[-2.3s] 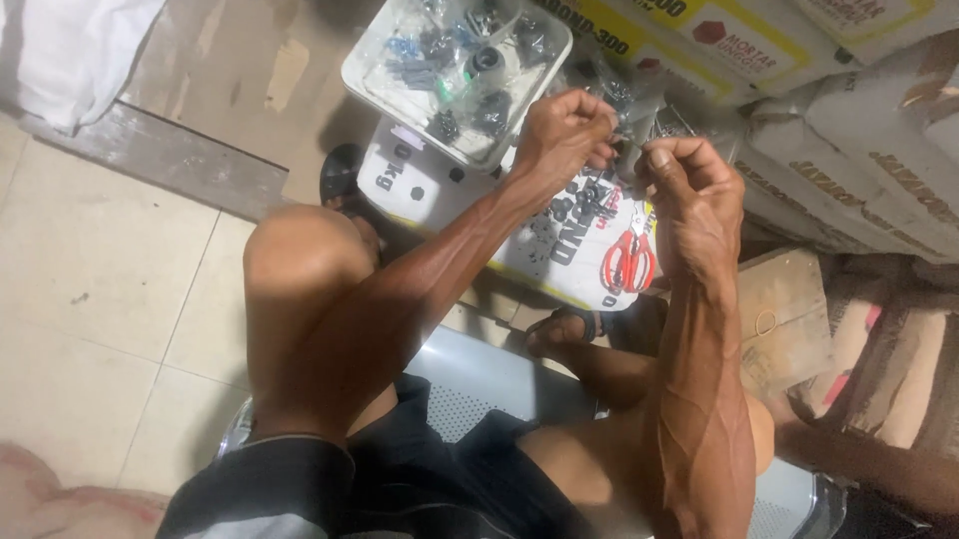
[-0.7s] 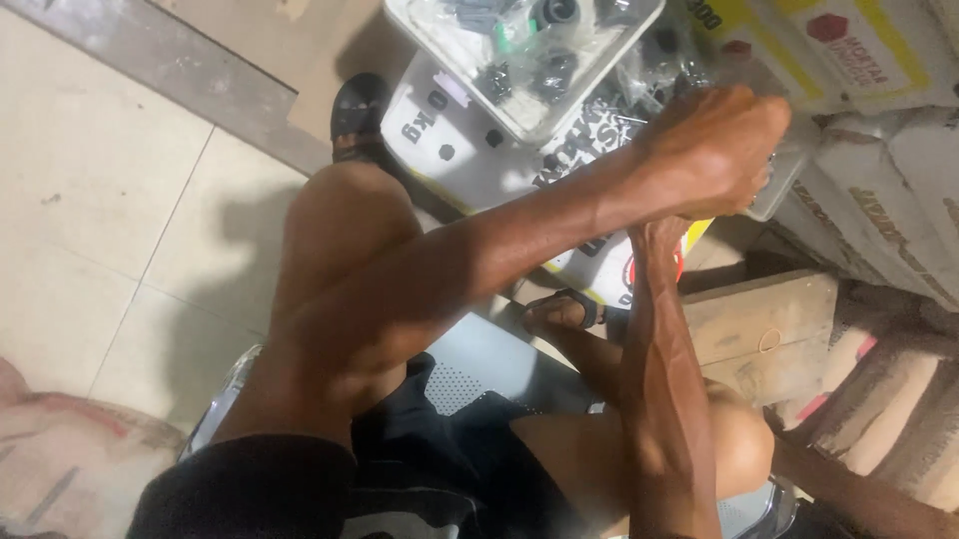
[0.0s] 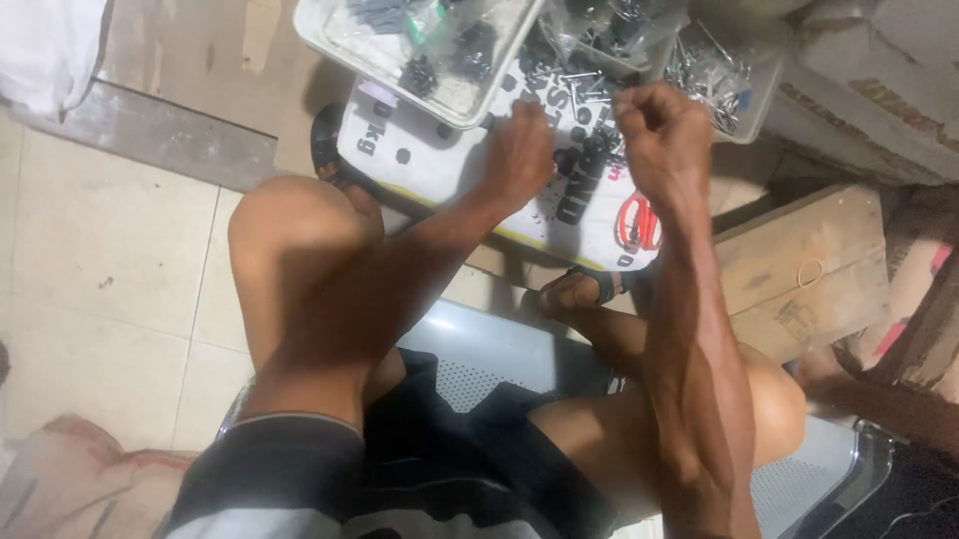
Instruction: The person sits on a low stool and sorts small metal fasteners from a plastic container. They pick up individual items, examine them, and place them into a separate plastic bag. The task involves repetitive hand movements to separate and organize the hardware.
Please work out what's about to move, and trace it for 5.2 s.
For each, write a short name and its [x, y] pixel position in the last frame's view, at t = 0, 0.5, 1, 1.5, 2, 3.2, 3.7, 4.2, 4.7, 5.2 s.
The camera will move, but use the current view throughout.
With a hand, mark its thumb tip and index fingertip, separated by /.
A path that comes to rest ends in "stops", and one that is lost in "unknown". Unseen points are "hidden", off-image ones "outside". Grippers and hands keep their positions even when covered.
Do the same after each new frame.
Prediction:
small metal screw: [617, 90] [638, 123] [661, 91] [650, 74] [647, 71] [635, 79] outside hidden hidden hidden
small metal screw: hidden hidden hidden hidden hidden hidden hidden hidden [733, 124] [670, 115]
left hand: [539, 156]/[535, 115] [512, 111]/[513, 99] [600, 71]/[599, 49] [614, 60]/[615, 53] [610, 58]/[620, 66] [630, 81]/[641, 91] outside/[637, 2] [596, 102]/[595, 134] [519, 142]/[512, 135] [503, 152]/[519, 124]
right hand: [622, 109]/[615, 108] [651, 129]/[643, 130] [676, 92]/[667, 89] [662, 74]/[655, 77] [660, 73]/[651, 78] [640, 81]/[644, 79] [536, 58]/[526, 54] [583, 72]/[579, 80] [748, 121]/[731, 111] [687, 106]/[675, 104]

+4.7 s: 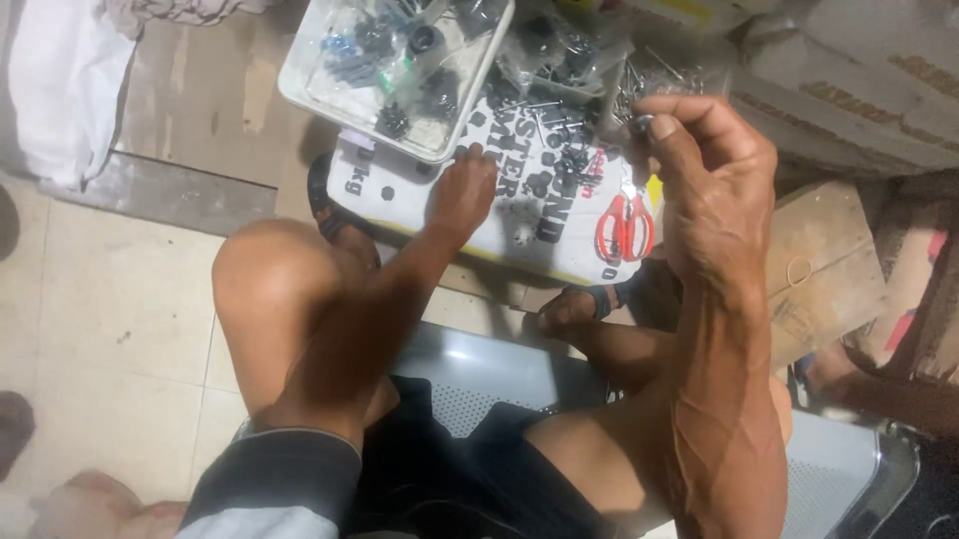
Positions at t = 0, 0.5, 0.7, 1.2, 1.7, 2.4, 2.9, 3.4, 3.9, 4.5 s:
small metal screw: [643, 123] [588, 121] [586, 118] [610, 102] [580, 101] [555, 105] [537, 43] hidden hidden hidden
small metal screw: hidden hidden hidden hidden hidden hidden hidden hidden [669, 103] [611, 126]
left hand: [491, 167]/[485, 162] [479, 178]/[491, 152] [506, 151]/[509, 180] [563, 85]/[561, 68] [561, 81]/[563, 79] [556, 107]/[553, 121] [544, 60]/[542, 66] [552, 81]/[540, 89] [520, 166]/[532, 162] [525, 182]/[533, 160]
right hand: [652, 119]/[641, 113] [600, 112]/[591, 111] [592, 117]/[589, 109] [621, 105]/[615, 92] [599, 104]/[588, 102] [563, 108]/[564, 109] [548, 114]/[547, 119] [537, 104]/[532, 107] [674, 108]/[674, 118] [620, 131]/[623, 123]

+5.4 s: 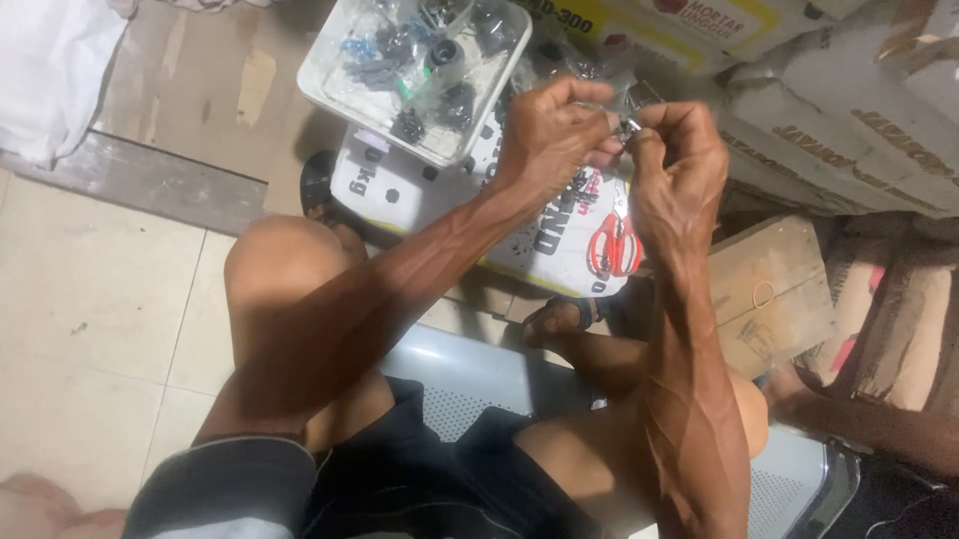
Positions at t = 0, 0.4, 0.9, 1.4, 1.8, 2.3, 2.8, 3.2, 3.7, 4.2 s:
small metal screw: [629, 127] [622, 124] [630, 118] [604, 114] [576, 43] [561, 85] hidden hidden hidden hidden
small metal screw: hidden hidden hidden hidden hidden hidden [683, 101] [730, 132] [629, 137] [585, 120]
left hand: [617, 119]/[614, 100] [615, 126]/[619, 118] [614, 90]/[621, 90] [586, 125]/[597, 123] [586, 48]/[571, 60] [570, 91]/[553, 99] [542, 186]/[543, 185] [545, 192]/[541, 180] [562, 139]/[555, 130] [579, 114]/[579, 104]
right hand: [653, 133]/[642, 126] [642, 137]/[637, 133] [625, 123]/[625, 99] [602, 128]/[599, 114] [540, 91]/[530, 82] [532, 85]/[522, 81] [699, 94]/[700, 91] [734, 132]/[741, 129] [647, 134]/[631, 136] [599, 127]/[595, 148]

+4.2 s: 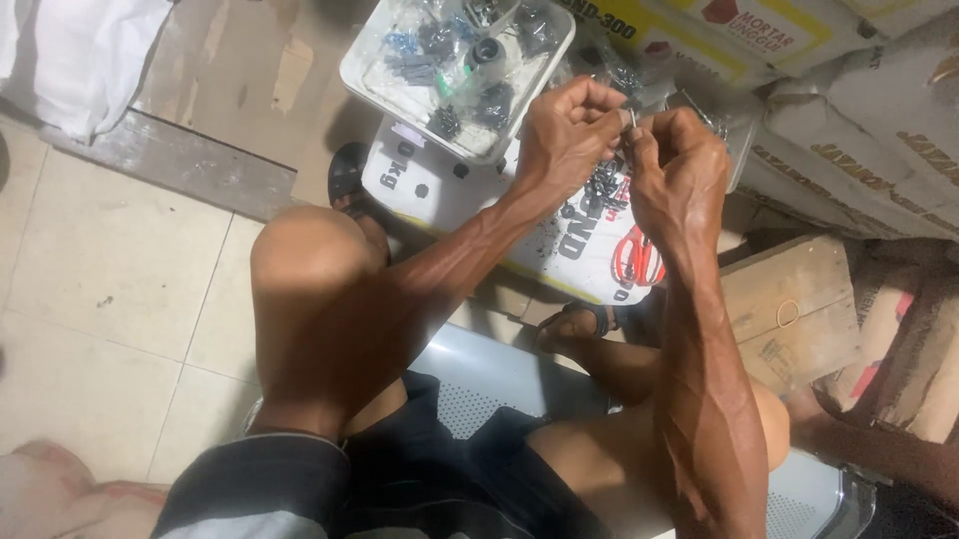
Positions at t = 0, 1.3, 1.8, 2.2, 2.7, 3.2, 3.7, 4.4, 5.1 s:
small metal screw: [631, 121] [610, 141] hidden hidden hidden hidden hidden hidden hidden
small metal screw: hidden hidden hidden hidden hidden hidden [630, 124] [689, 138] [660, 112]
left hand: [624, 116]/[624, 106] [618, 146]/[624, 143] [569, 214]/[569, 214] [564, 183]/[564, 192] [563, 172]/[566, 179] [560, 156]/[564, 169] [581, 148]/[584, 148] [654, 126]/[654, 125] [650, 106]/[653, 112]
right hand: [645, 129]/[639, 150] [634, 146]/[633, 136] [619, 167]/[612, 160] [609, 154]/[600, 143] [613, 150]/[616, 157] [613, 149]/[606, 137] [621, 129]/[624, 123] [707, 135]/[708, 133] [675, 130]/[672, 131]

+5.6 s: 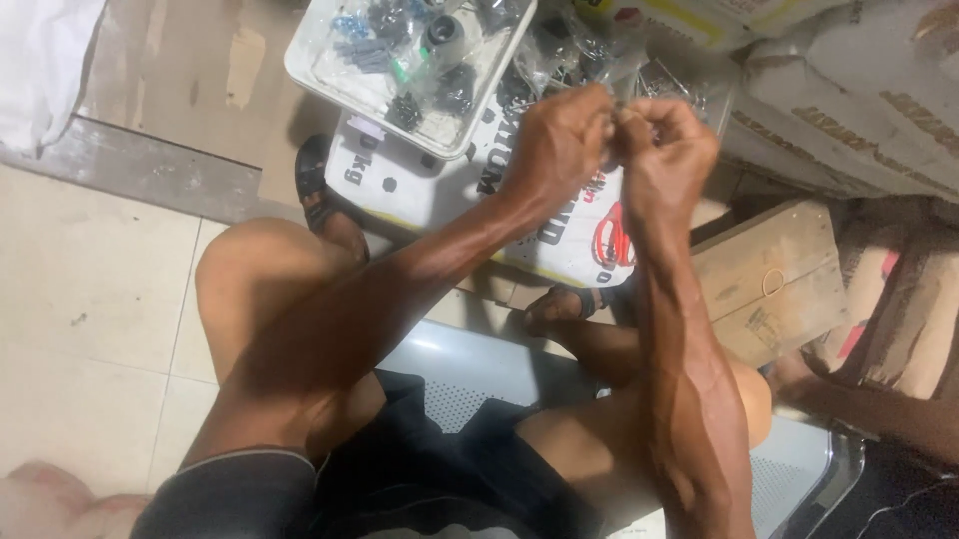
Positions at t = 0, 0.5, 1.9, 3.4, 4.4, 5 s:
small metal screw: [617, 114] [635, 110] [580, 29] hidden hidden hidden
left hand: [608, 114]/[609, 134] [606, 128]/[619, 141] [595, 30]/[572, 52] outside [596, 46]/[596, 51] [586, 60]/[595, 76]
right hand: [631, 114]/[620, 116] [645, 115]/[639, 96] [541, 111]/[557, 121] [565, 115]/[569, 143] [621, 88]/[611, 102] [622, 98]/[613, 116]

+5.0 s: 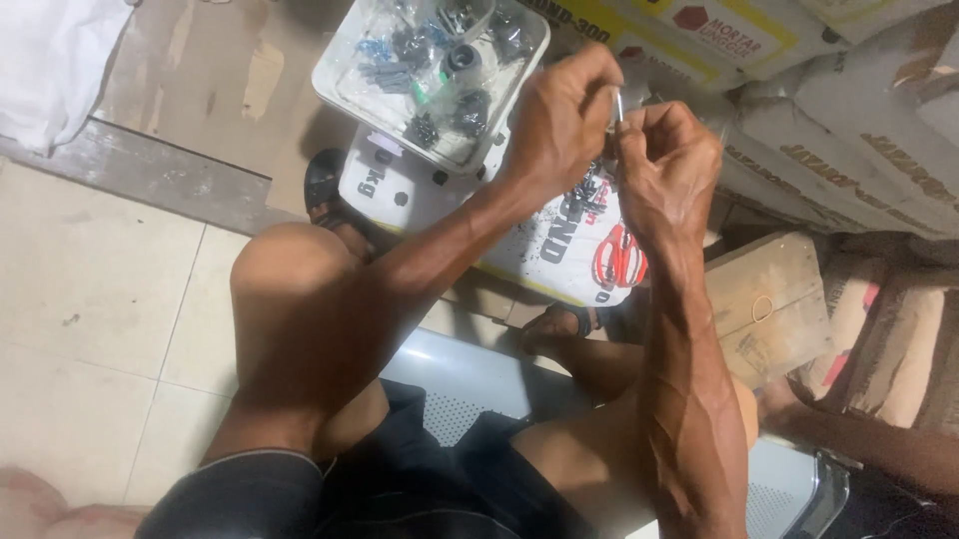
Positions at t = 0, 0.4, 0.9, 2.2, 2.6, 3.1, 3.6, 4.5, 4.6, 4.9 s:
small metal screw: hidden hidden hidden [755, 126] [789, 126] [711, 126] [611, 102] [623, 114] [609, 111] [589, 46]
left hand: [603, 86]/[612, 101] [608, 78]/[612, 93] [594, 86]/[578, 62] [539, 144]/[558, 139] [547, 129]/[540, 138] [571, 121]/[577, 130] [600, 79]/[598, 69] [618, 109]/[633, 120] [593, 119]/[601, 128] [593, 50]/[582, 60]
right hand: [635, 122]/[626, 139] [629, 111]/[633, 101] [588, 135]/[587, 150] [779, 111]/[766, 112] [809, 112]/[793, 115] [722, 117]/[718, 118] [620, 115]/[615, 97] [631, 100]/[635, 111] [606, 115]/[628, 132] [584, 157]/[585, 177]

